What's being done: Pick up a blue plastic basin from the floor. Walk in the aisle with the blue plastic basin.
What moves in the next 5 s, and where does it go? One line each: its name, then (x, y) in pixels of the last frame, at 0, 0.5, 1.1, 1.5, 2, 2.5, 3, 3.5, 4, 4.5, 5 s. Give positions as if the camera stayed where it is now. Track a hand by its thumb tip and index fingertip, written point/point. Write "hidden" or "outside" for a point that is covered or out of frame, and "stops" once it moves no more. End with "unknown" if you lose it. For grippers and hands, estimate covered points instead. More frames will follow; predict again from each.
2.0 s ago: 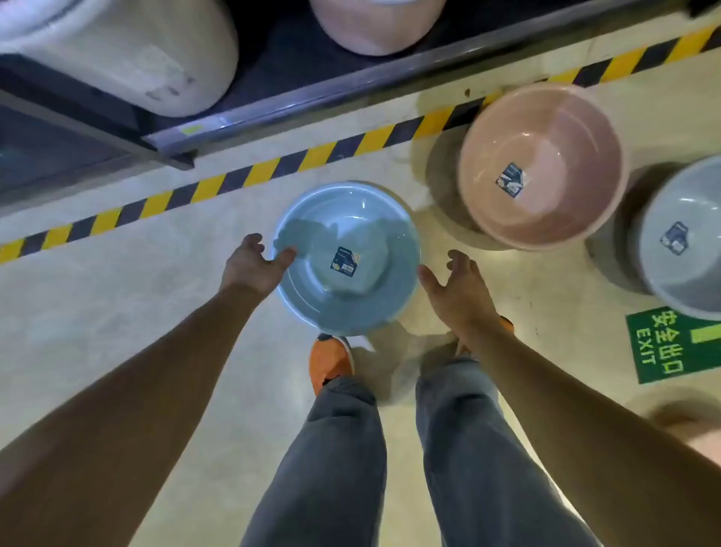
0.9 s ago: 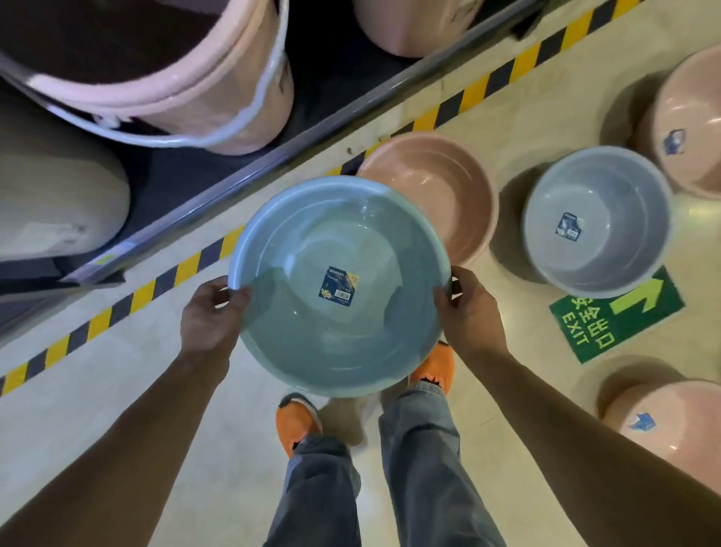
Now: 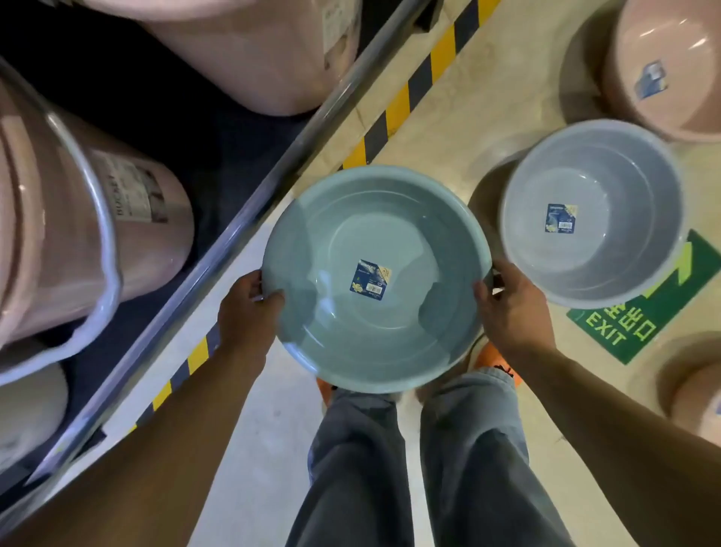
blue plastic basin: (376, 279) (378, 270) (403, 259) (539, 208) (716, 202) (665, 203) (593, 216) (614, 219) outside outside outside
left hand: (278, 294)/(276, 279) (296, 280)/(291, 264) (319, 257)/(315, 238) (415, 173)/(394, 159) (591, 135)/(581, 129) (584, 143)/(561, 136) (531, 174)/(525, 165) (551, 163)/(540, 150) outside outside outside
right hand: (479, 281)/(476, 261) (461, 275)/(460, 266) (502, 266)/(498, 264) (699, 243)/(696, 216) outside outside (670, 267)/(660, 262) (697, 271)/(683, 265) outside outside outside

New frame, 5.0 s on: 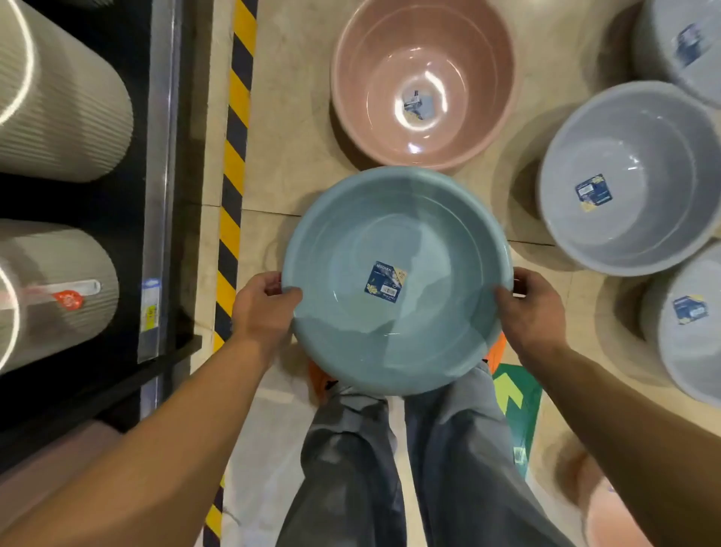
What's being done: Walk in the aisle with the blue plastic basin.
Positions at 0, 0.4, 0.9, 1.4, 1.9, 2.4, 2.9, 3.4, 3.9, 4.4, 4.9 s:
blue plastic basin: (397, 281) (390, 276) (399, 274) (481, 77) outside (436, 45) (423, 69) outside outside outside (670, 165)
left hand: (296, 290)/(291, 275) (307, 290)/(298, 276) (300, 275)/(298, 262) (309, 71)/(294, 36) outside (341, 51)/(346, 28) (339, 65)/(328, 57) outside outside (694, 16)/(691, 6) (629, 73)/(624, 69)
right hand: (498, 287)/(500, 272) (474, 282)/(481, 271) (495, 276)/(498, 256) (665, 70)/(662, 49) (600, 15)/(597, 6) (533, 70)/(528, 71) (510, 86)/(520, 84) (615, 35)/(623, 38) outside outside (717, 251)/(717, 257)

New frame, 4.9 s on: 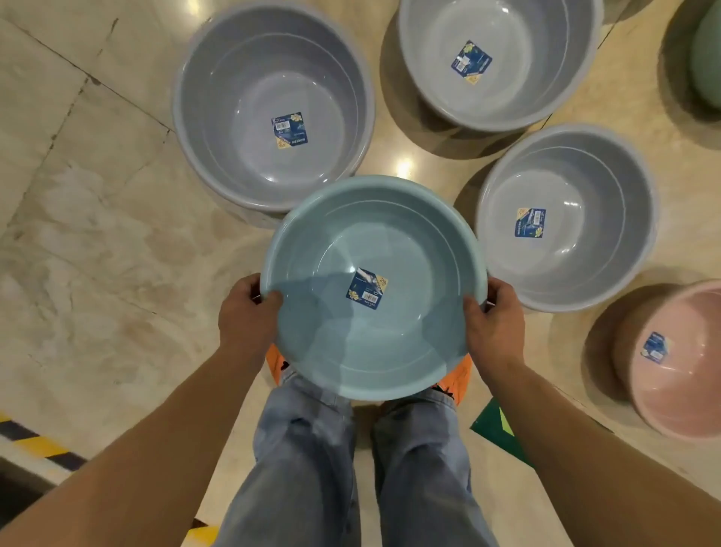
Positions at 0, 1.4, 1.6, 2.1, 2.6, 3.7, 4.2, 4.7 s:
blue plastic basin: (374, 288) (302, 158) (263, 82) (261, 70) (270, 109) outside outside (487, 18)
left hand: (275, 294)/(272, 275) (131, 145)/(117, 124) (88, 72)/(77, 57) (138, 76)/(130, 69) (173, 120)/(164, 110) outside outside outside
right hand: (470, 292)/(479, 279) (463, 177)/(488, 151) (425, 104)/(449, 82) (378, 77)/(395, 66) (365, 121)/(376, 110) outside (649, 38)/(663, 22) (560, 74)/(563, 67)

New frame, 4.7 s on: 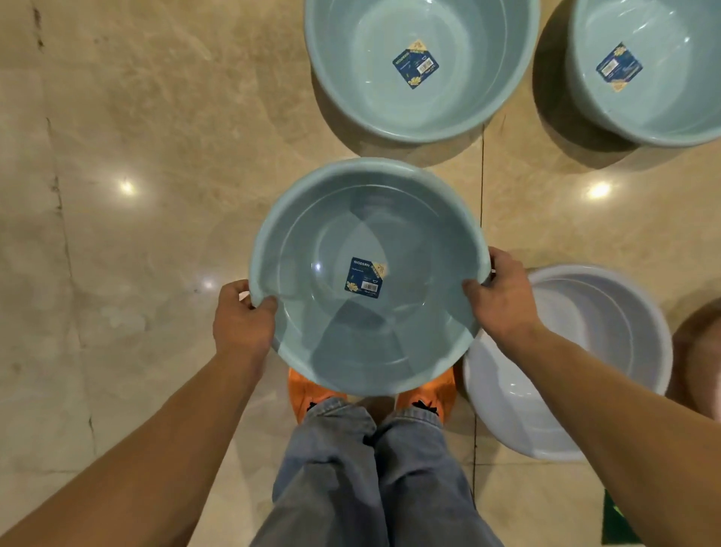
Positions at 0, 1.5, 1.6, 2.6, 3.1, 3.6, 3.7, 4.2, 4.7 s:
blue plastic basin: (370, 276) (658, 406) (667, 416) (574, 366) outside outside outside outside outside
left hand: (273, 297)/(256, 285) (544, 343)/(530, 305) (569, 361)/(539, 322) (500, 330)/(484, 301) outside outside outside outside outside
right hand: (469, 285)/(467, 261) outside outside (643, 435)/(649, 409) outside outside outside outside outside

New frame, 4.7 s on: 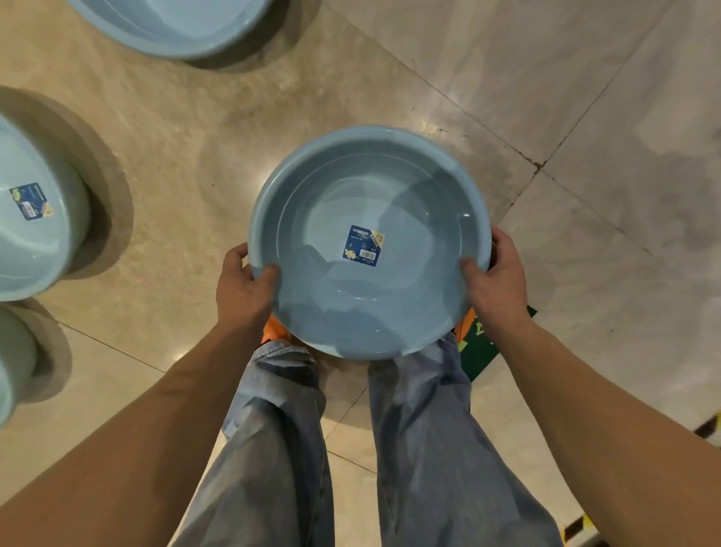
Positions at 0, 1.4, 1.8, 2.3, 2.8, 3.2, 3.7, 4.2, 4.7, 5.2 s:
blue plastic basin: (370, 242) outside outside outside outside outside outside outside outside outside
left hand: (274, 267)/(257, 249) outside outside outside outside outside outside outside outside outside
right hand: (464, 257)/(482, 225) outside outside outside outside outside outside outside outside outside

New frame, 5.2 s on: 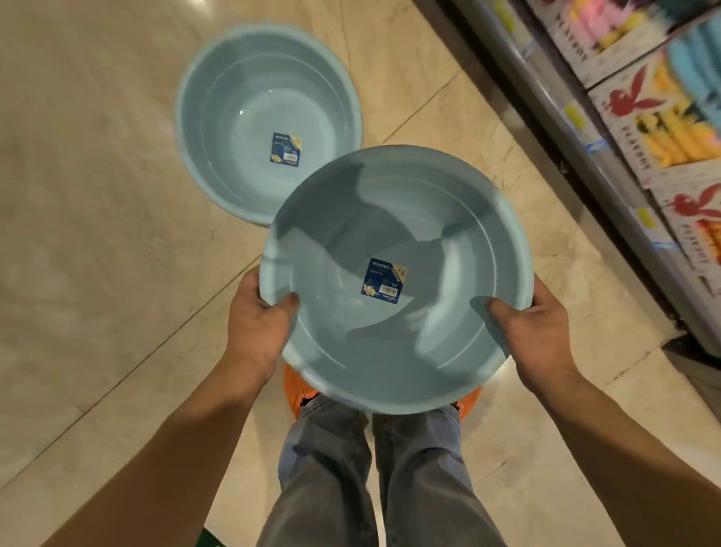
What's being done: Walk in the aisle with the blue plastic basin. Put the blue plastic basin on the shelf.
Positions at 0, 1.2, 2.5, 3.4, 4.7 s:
blue plastic basin: (397, 279) (263, 111) hidden hidden hidden
left hand: (296, 294)/(283, 272) (184, 152)/(177, 141) unknown
right hand: (485, 303)/(498, 267) (344, 94)/(351, 71) unknown

